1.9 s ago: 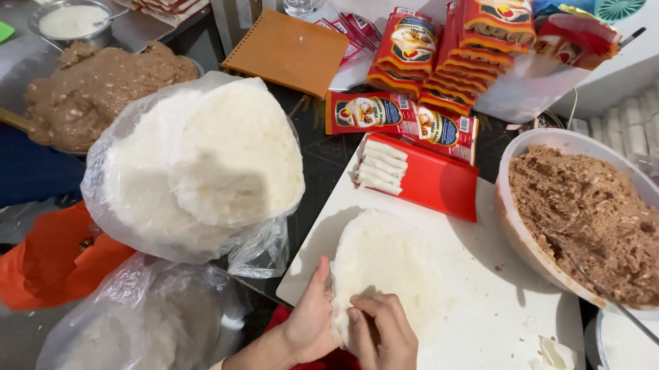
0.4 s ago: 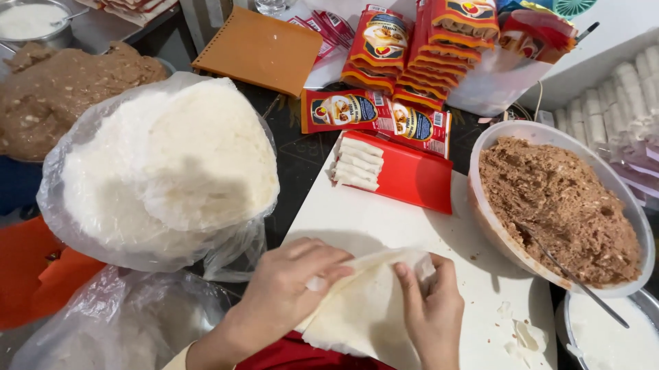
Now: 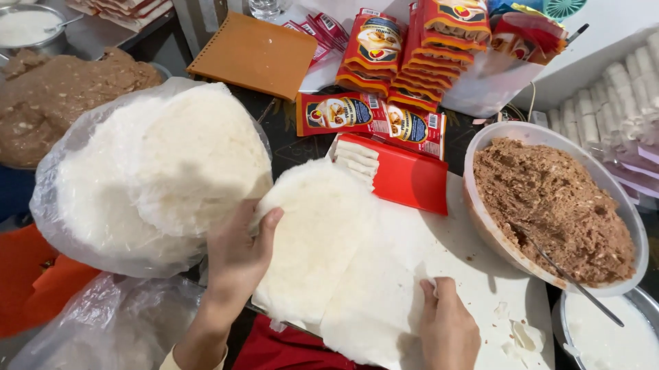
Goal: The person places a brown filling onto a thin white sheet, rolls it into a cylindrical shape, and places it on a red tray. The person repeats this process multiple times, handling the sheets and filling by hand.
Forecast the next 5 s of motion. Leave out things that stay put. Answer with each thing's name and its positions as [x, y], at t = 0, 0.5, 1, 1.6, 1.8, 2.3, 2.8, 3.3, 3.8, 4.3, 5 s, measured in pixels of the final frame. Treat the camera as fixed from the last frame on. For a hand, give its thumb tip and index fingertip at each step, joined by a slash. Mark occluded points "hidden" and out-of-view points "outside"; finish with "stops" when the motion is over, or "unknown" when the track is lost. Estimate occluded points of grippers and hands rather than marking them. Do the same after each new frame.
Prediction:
thin white wrapper sheet: [376, 313] [394, 327] [391, 293] [367, 304] [367, 304] [359, 300] [360, 305] [367, 311] stops
small stack of white wrappers: [314, 236] [247, 208] stops
metal fork: [568, 277] [568, 277] [568, 277] [568, 277] [568, 277] [568, 277] [568, 277] [574, 242] [560, 195] [458, 297] [483, 335]
dollop of brown filling: hidden hidden hidden hidden hidden hidden hidden hidden hidden [420, 285] [360, 324]
left hand: [276, 211]/[272, 215] [379, 305]/[401, 273] [338, 321]/[362, 298] [360, 334]/[360, 336] [361, 340]/[368, 344] [361, 343]/[340, 346] [367, 338]/[333, 344] [369, 341]/[334, 343] [339, 314]/[342, 338] [360, 331]/[369, 337] [335, 319]/[338, 325]
right hand: [426, 284]/[434, 294] [410, 346]/[414, 309] [493, 369]/[479, 346] outside [554, 351]/[565, 327] [368, 306]/[360, 260] [378, 287]/[387, 256] [607, 249]/[605, 251] [574, 202]/[563, 200] [492, 327]/[477, 308] outside/[496, 336]

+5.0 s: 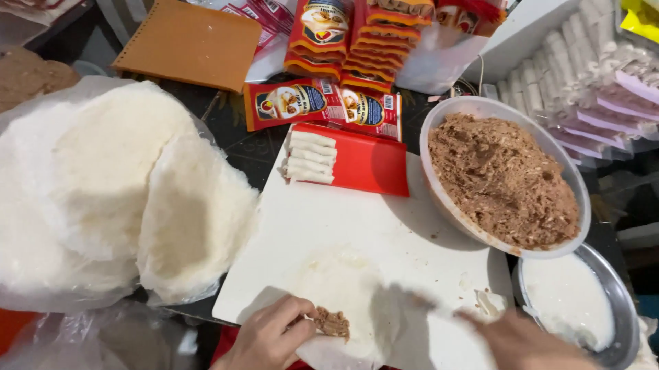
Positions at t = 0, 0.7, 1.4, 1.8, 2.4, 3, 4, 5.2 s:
thin white wrapper sheet: [340, 308] [340, 308] [340, 308] [340, 308] [340, 308] [348, 283] [337, 302] [342, 298]
metal fork: [453, 311] [534, 232] [361, 335] [376, 332] [378, 260] [538, 245] stops
left hand: [303, 322]/[307, 327] [308, 312]/[304, 328] [310, 310]/[311, 312] [309, 315]/[323, 314] [317, 364]/[320, 362] [341, 287]/[331, 276] [312, 346]/[319, 341] [328, 325]/[320, 317]
right hand: [501, 360]/[465, 309] [568, 252]/[556, 245] [404, 367]/[380, 330] [418, 345]/[393, 324] [419, 300]/[397, 261] [371, 292]/[375, 272] [339, 342]/[333, 326] [357, 329]/[357, 305]

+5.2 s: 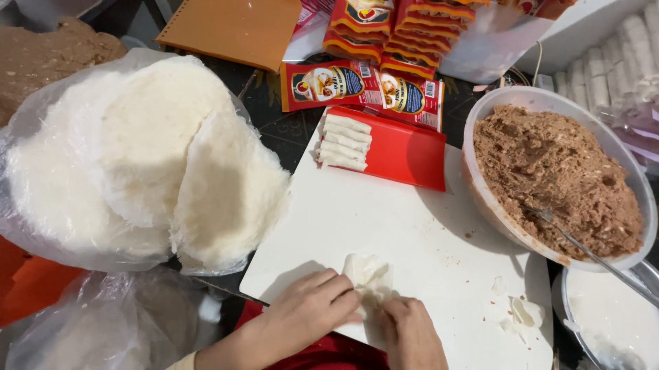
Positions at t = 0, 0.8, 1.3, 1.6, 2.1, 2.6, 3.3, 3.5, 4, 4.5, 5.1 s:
thin white wrapper sheet: [370, 290] [369, 278] [373, 263] [363, 255] [385, 126] [349, 111] [347, 116] stops
small stack of white wrappers: [229, 193] [229, 193] [229, 193] [229, 193] [229, 193] [229, 193] [367, 267] [388, 270] [400, 272] [392, 279] [334, 237]
left hand: [353, 315]/[346, 306] [339, 270]/[346, 267] [345, 261]/[355, 251] [356, 211]/[354, 161] [360, 182]/[343, 124] [354, 163]/[329, 99] [307, 265]/[316, 226] [338, 253]/[348, 257] [360, 300]/[366, 305] [358, 288]/[358, 265] [260, 178]/[255, 192]
right hand: [381, 321]/[383, 298] [393, 291]/[388, 267] [400, 281]/[387, 252] [391, 279]/[379, 255] [398, 135]/[397, 129] [371, 129]/[362, 110] [396, 244]/[403, 228] [419, 250]/[440, 225] [362, 311]/[366, 307] [381, 307]/[389, 285] [576, 310]/[583, 297]

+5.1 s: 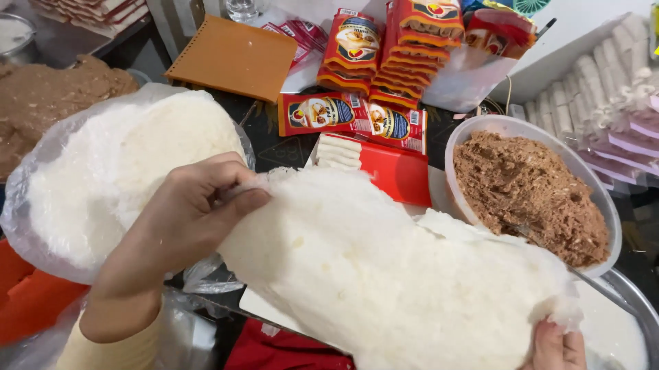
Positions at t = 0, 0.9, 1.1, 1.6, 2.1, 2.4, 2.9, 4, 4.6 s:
small stack of white wrappers: [329, 252] [320, 278] [319, 271] [343, 262] [345, 280] [346, 287] [341, 290] [344, 292] [346, 285]
thin white wrapper sheet: [468, 298] [371, 313] [366, 306] [364, 272] [360, 285] [369, 291] [366, 295] [380, 292] [391, 290]
left hand: [267, 194]/[262, 207] [358, 242]/[348, 207] [352, 244]/[347, 223] [382, 261]/[383, 267] [389, 293]/[381, 293] [404, 299]/[379, 289] [394, 299]/[381, 284] [389, 296]/[362, 293] [380, 279]/[374, 286]
right hand: [552, 315]/[558, 303] [398, 266]/[396, 239] [386, 248]/[383, 244] [417, 240]/[421, 261] [411, 267]/[409, 278] [403, 289]/[402, 300] [397, 295]/[394, 291] [419, 305]/[406, 307] [396, 315]/[409, 321]

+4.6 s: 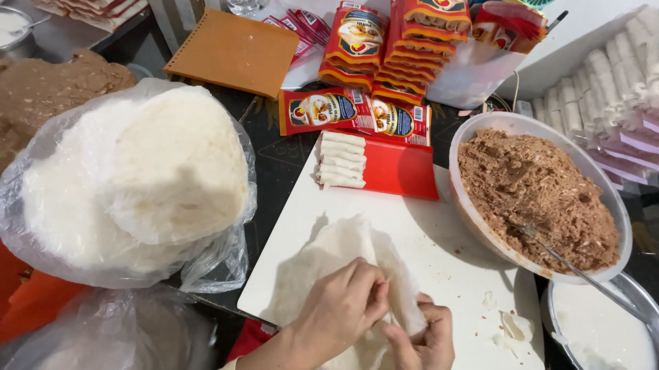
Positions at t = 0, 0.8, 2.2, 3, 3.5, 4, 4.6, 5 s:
small stack of white wrappers: [345, 288] [351, 297] [376, 285] [278, 265] [233, 166] stops
thin white wrapper sheet: [391, 293] [393, 302] [413, 285] [484, 265] [296, 292] [373, 290] [358, 310] [352, 309]
left hand: [380, 282]/[374, 289] [389, 287]/[384, 287] [386, 255]/[388, 251] [264, 218]/[271, 221] [305, 251]/[306, 236] outside/[391, 328] [349, 351]/[356, 356] [342, 342]/[343, 353]
right hand: [396, 318]/[409, 325] [402, 311]/[417, 289] [450, 308]/[451, 300] [519, 263]/[542, 240] [324, 264]/[344, 263] outside/[618, 365] [583, 353]/[578, 334] [375, 292]/[371, 251]

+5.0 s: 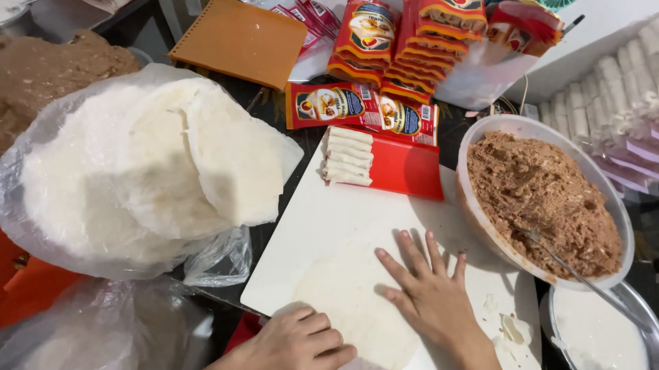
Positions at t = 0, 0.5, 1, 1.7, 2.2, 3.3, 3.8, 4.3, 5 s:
thin white wrapper sheet: [358, 306] [354, 307] [356, 312] [356, 312] [356, 312] [356, 312] [356, 312] [356, 312] [361, 291]
metal fork: [585, 281] [585, 281] [560, 248] [536, 196] [449, 296] [403, 335] [379, 330] [405, 330] [564, 258]
dollop of brown filling: hidden hidden hidden hidden [407, 281] [356, 326] [352, 329] [355, 328] hidden
left hand: [348, 340]/[349, 350] [356, 336]/[335, 347] [351, 328]/[351, 343] unknown
right hand: [380, 290]/[377, 249] [346, 298]/[344, 248] [589, 265]/[578, 257] [553, 213]/[550, 206] [432, 304]/[431, 270] [455, 363]/[427, 335] outside/[396, 332] outside/[419, 336] [365, 332]/[370, 306]

